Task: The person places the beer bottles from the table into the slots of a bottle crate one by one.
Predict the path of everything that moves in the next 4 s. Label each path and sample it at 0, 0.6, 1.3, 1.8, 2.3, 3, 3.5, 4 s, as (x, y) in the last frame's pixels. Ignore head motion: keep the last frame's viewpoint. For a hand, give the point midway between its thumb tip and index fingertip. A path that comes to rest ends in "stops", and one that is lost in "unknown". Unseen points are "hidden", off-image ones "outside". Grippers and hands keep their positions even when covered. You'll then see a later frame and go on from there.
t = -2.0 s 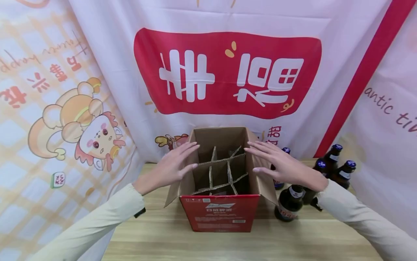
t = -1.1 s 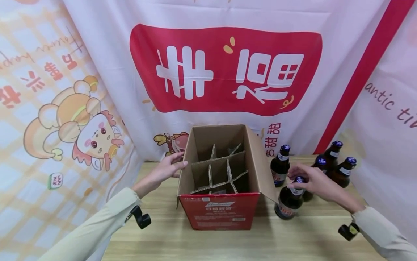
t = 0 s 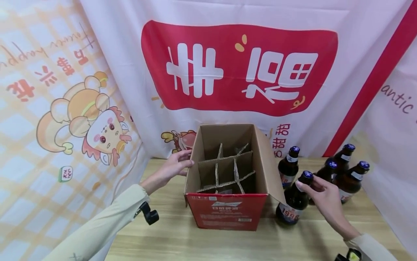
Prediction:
red cardboard bottle crate: (226, 179) (228, 189) (228, 191) (231, 193) stops
brown beer bottle with blue cap: (295, 199) (304, 165) (263, 132) (230, 140) (215, 141) (210, 155) (210, 164) (211, 165)
left hand: (191, 156) (190, 165) (187, 170) (190, 171) (190, 164) (192, 157) stops
right hand: (297, 178) (310, 140) (264, 99) (225, 109) (207, 115) (203, 139) (207, 158) (209, 148)

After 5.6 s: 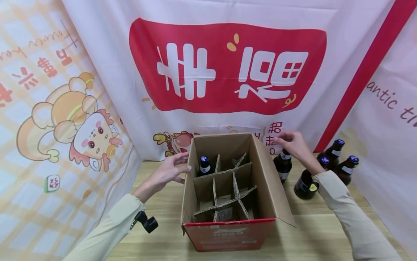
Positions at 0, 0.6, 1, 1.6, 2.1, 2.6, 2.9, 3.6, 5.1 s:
brown beer bottle with blue cap: (282, 165) (282, 165) (282, 165) (281, 161) (280, 162) (280, 162) (280, 163) (288, 168) (259, 134)
right hand: (270, 139) (281, 140) (284, 142) (278, 148) (278, 149) (278, 150) (276, 149) (289, 144) (261, 96)

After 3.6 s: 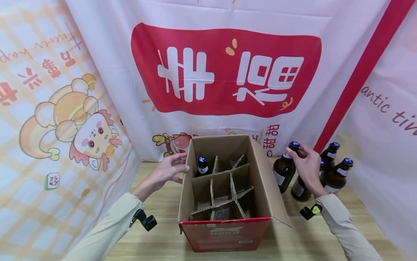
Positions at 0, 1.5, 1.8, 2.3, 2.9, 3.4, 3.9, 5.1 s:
brown beer bottle with blue cap: (284, 169) (256, 135) (251, 130) (233, 138) (223, 153) (221, 160) (223, 163) (225, 162)
right hand: (285, 146) (258, 98) (248, 95) (230, 105) (215, 133) (215, 149) (219, 156) (220, 156)

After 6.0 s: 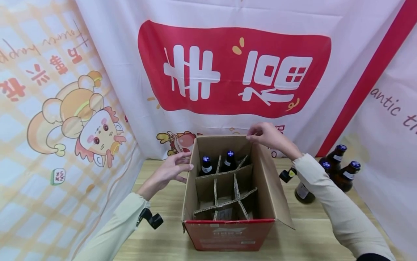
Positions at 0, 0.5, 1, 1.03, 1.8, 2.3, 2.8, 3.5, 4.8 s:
brown beer bottle with blue cap: (309, 184) (309, 184) (309, 184) (309, 184) (304, 180) (296, 173) (296, 173) (295, 176) (298, 162)
right hand: (244, 139) (261, 140) (282, 158) (284, 159) (309, 161) (302, 152) (300, 154) (302, 155) (305, 137)

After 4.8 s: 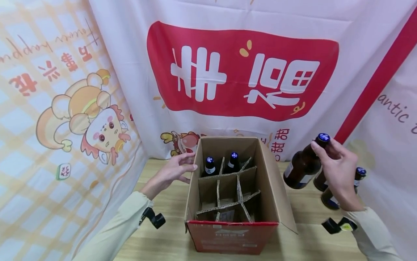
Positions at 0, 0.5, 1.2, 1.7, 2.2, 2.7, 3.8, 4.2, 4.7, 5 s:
brown beer bottle with blue cap: (304, 164) (298, 153) (257, 161) (235, 164) (217, 181) (209, 180) (209, 196) stops
right hand: (310, 141) (311, 120) (260, 125) (233, 133) (216, 146) (206, 150) (202, 186) (205, 185) (210, 181) (216, 175)

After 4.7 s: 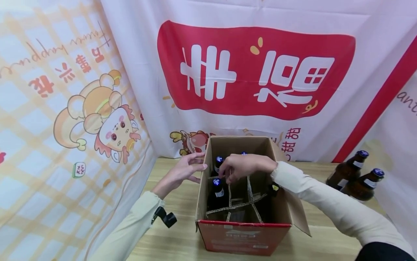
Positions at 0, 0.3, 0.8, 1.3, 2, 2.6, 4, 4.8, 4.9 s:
brown beer bottle with blue cap: (362, 187) (362, 187) (362, 187) (362, 187) (362, 187) (362, 187) (347, 193) (308, 172) (307, 171)
right hand: (220, 180) (225, 174) (237, 169) (249, 158) (267, 143) (299, 131) (356, 177) (313, 157) (312, 155)

